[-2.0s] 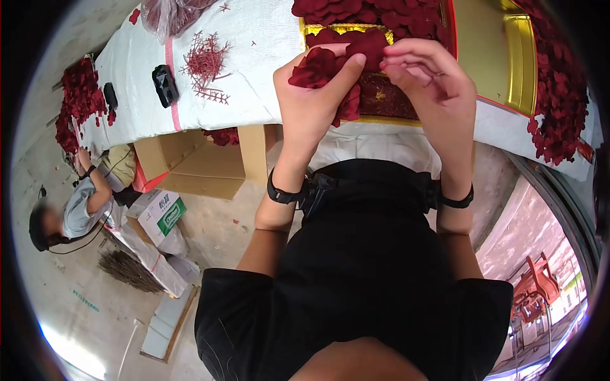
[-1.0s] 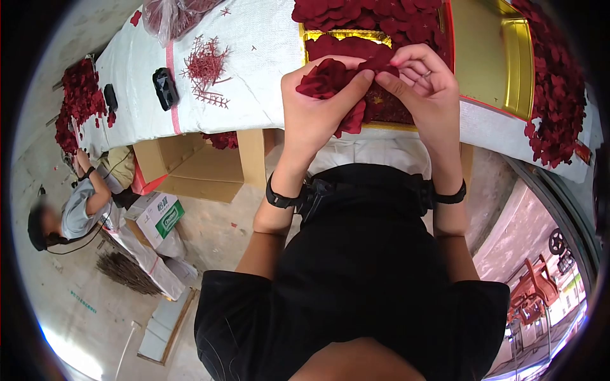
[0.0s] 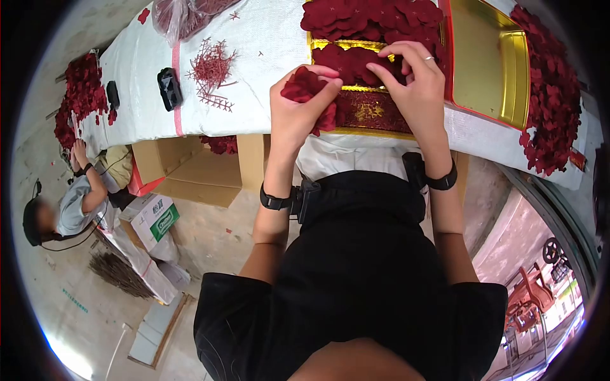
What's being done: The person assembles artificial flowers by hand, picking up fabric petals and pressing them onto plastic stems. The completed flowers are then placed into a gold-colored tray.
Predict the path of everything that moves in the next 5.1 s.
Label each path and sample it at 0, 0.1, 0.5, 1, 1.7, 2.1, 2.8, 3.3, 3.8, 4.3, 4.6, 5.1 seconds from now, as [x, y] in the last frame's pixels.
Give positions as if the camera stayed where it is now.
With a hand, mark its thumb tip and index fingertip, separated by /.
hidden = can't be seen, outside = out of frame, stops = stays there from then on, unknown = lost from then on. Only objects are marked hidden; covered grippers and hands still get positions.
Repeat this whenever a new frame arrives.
bunch of red fabric petals: [308, 92] [322, 95] [343, 108] [348, 111] [341, 111] [320, 94] [336, 94] [331, 92] [316, 89] [274, 82] [285, 82] [292, 83]
red fabric flower: hidden hidden hidden [367, 98] [389, 99] [409, 90] [384, 84] [375, 88] [366, 82] [318, 66] [327, 66] [335, 65]
left hand: [336, 84]/[332, 78] [352, 92]/[348, 84] [372, 114]/[368, 104] [380, 117]/[377, 105] [367, 104]/[373, 87] [326, 70]/[337, 80] [376, 87]/[366, 93] [367, 78]/[359, 86] [352, 77]/[343, 87] [308, 61]/[302, 55] [322, 64]/[314, 59] [326, 63]/[320, 60]
right hand: [378, 66]/[388, 55] [368, 81]/[372, 63] [364, 95]/[362, 85] [380, 89]/[378, 84] [413, 87]/[414, 83] [425, 81]/[428, 77] [412, 99]/[412, 98] [389, 98]/[394, 86] [386, 85]/[389, 76] [349, 122]/[344, 113] [351, 123]/[351, 116] [359, 121]/[357, 115]

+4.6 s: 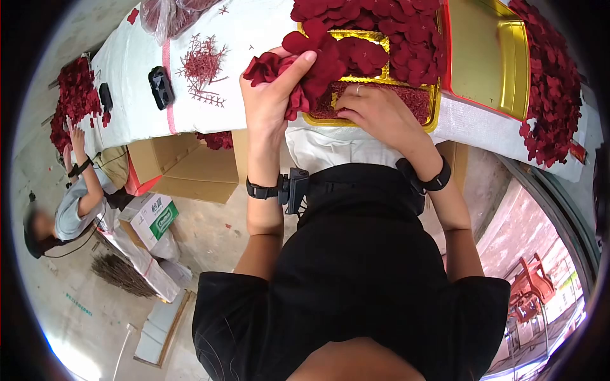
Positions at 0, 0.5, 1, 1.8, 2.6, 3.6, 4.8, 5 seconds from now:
bunch of red fabric petals: [274, 75] [281, 75] [309, 84] [313, 84] [309, 89] [281, 79] [300, 89] [303, 91]
red fabric flower: [317, 57] [326, 55] [359, 65] [362, 64] [361, 74] [326, 67] [352, 56] [354, 56]
left hand: [311, 55]/[304, 50] [316, 53]/[310, 51] [352, 75]/[340, 75] [355, 79]/[343, 68] [348, 79]/[341, 68] [310, 58]/[307, 51] [334, 65]/[327, 54] [339, 69]/[330, 57]
right hand: [346, 115]/[345, 107] [353, 113]/[351, 107] [375, 79]/[372, 65] [374, 80]/[376, 66] [372, 77]/[405, 70] [357, 103]/[354, 93] [375, 83]/[370, 70] [375, 82]/[371, 71]

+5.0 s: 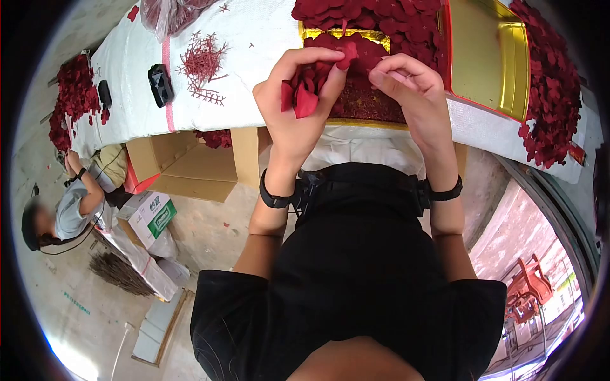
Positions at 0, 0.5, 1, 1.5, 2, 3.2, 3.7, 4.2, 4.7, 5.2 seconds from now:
bunch of red fabric petals: [305, 89] [320, 98] [316, 97] [314, 110] [294, 94] [284, 71] [293, 72] [281, 70] [331, 90] [330, 93]
red fabric flower: [356, 54] [371, 61] [372, 61] [363, 74] [360, 60] [339, 53] [341, 52] [334, 54] hidden hidden
left hand: [340, 67]/[332, 55] [356, 73]/[351, 62] [355, 73]/[349, 62] [349, 85]/[345, 76] [320, 74]/[308, 73] [308, 52]/[306, 50] [318, 54]/[322, 52] [302, 50]/[309, 48] [363, 85]/[357, 82] [353, 79]/[356, 80]
right hand: [376, 80]/[373, 70] [375, 76]/[380, 66] [378, 78]/[391, 63] [377, 83]/[401, 83] [370, 71]/[384, 57] [347, 50]/[348, 29] [360, 50]/[363, 32] [354, 53]/[357, 33] [342, 74]/[335, 57] [375, 44]/[370, 32]

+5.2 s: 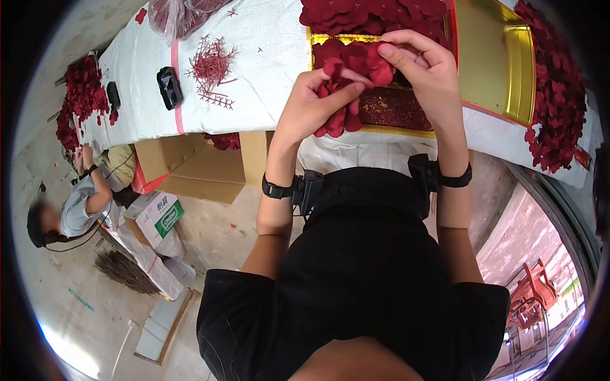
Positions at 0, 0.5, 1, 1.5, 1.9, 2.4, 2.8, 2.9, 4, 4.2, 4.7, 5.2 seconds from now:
bunch of red fabric petals: [337, 99] [336, 93] [320, 83] [310, 79] [308, 78] [322, 78] [329, 78] [330, 78] [309, 76] [305, 75] [320, 77] [319, 77]
left hand: [360, 86]/[363, 86] [357, 68]/[365, 64] [357, 71]/[353, 59] [347, 60]/[338, 54] [342, 58]/[335, 53] [361, 63]/[353, 53] [369, 74]/[359, 54] [372, 71]/[357, 46] [351, 66]/[333, 74] [347, 70]/[332, 60] [366, 77]/[353, 60] [362, 78]/[352, 63]
right hand: [382, 52]/[377, 39] [392, 59]/[385, 50] [404, 57]/[397, 46] [414, 69]/[410, 38] [415, 69]/[407, 46] [387, 74]/[392, 50] [384, 69]/[385, 49] [385, 65]/[386, 47] [369, 116]/[370, 109] [380, 108]/[382, 101] [389, 66]/[385, 55] [381, 70]/[378, 61]

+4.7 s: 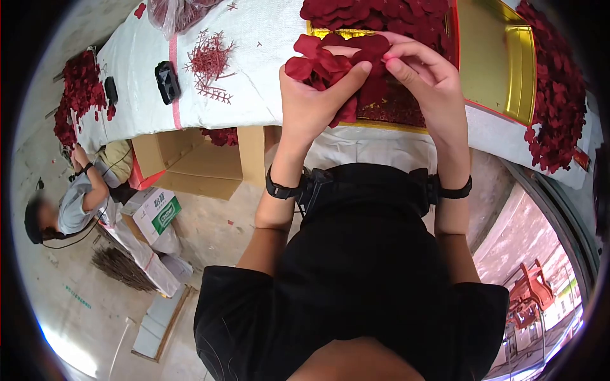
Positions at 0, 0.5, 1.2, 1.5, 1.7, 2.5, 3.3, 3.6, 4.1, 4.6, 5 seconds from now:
bunch of red fabric petals: [320, 70] [320, 71] [318, 70] [323, 71] [319, 70] [286, 61] [307, 76] [308, 78] [312, 81] [316, 82] [321, 93]
red fabric flower: [372, 63] [371, 64] [376, 65] [375, 69] [370, 72] [344, 55] [371, 56] [371, 58] [372, 59] [377, 61] [380, 80]
left hand: [368, 71]/[355, 53] [364, 72]/[353, 56] [360, 69]/[362, 60] [365, 71]/[362, 61] [360, 67]/[357, 57] [328, 47]/[316, 39] [355, 63]/[348, 49] [357, 66]/[352, 53] [360, 68]/[354, 57] [360, 77]/[352, 63] [358, 83]/[360, 73]
right hand: [391, 60]/[387, 49] [383, 64]/[380, 55] [380, 66]/[405, 58] [383, 62]/[419, 67] [379, 59]/[410, 59] [365, 107]/[368, 101] [380, 88]/[386, 73] [379, 85]/[387, 73] [375, 83]/[385, 71] [377, 86]/[395, 67] [381, 83]/[382, 63]

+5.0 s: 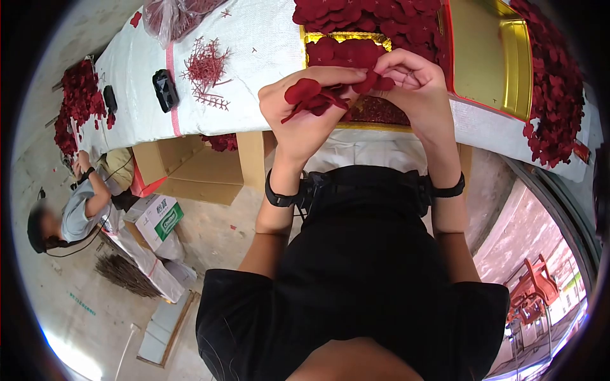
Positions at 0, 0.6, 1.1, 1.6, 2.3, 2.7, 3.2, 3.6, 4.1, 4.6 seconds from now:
bunch of red fabric petals: [314, 98] [311, 115] [298, 111] [278, 73] [271, 75] [336, 106] [335, 110] [336, 110] [340, 108] [344, 111]
red fabric flower: [372, 82] [364, 97] [358, 100] [348, 57] [336, 59] hidden hidden hidden hidden hidden
red fabric flower: hidden hidden hidden hidden hidden [348, 81] [364, 95] [399, 48] [379, 70] [385, 81]
left hand: [350, 86]/[352, 76] [341, 108]/[346, 98] [341, 108]/[332, 97] [313, 60]/[301, 55] [291, 63]/[283, 73] [369, 108]/[358, 112] [365, 104]/[355, 94] [362, 92]/[364, 89] [371, 85]/[367, 81] [376, 95]/[367, 95]
right hand: [373, 85]/[373, 65] [367, 100]/[364, 84] [364, 104]/[361, 90] [372, 56]/[375, 40] [375, 69]/[361, 60] [348, 73]/[342, 52] [381, 94]/[373, 77] [419, 59]/[426, 48] [416, 96]/[411, 90] [399, 83]/[386, 60]

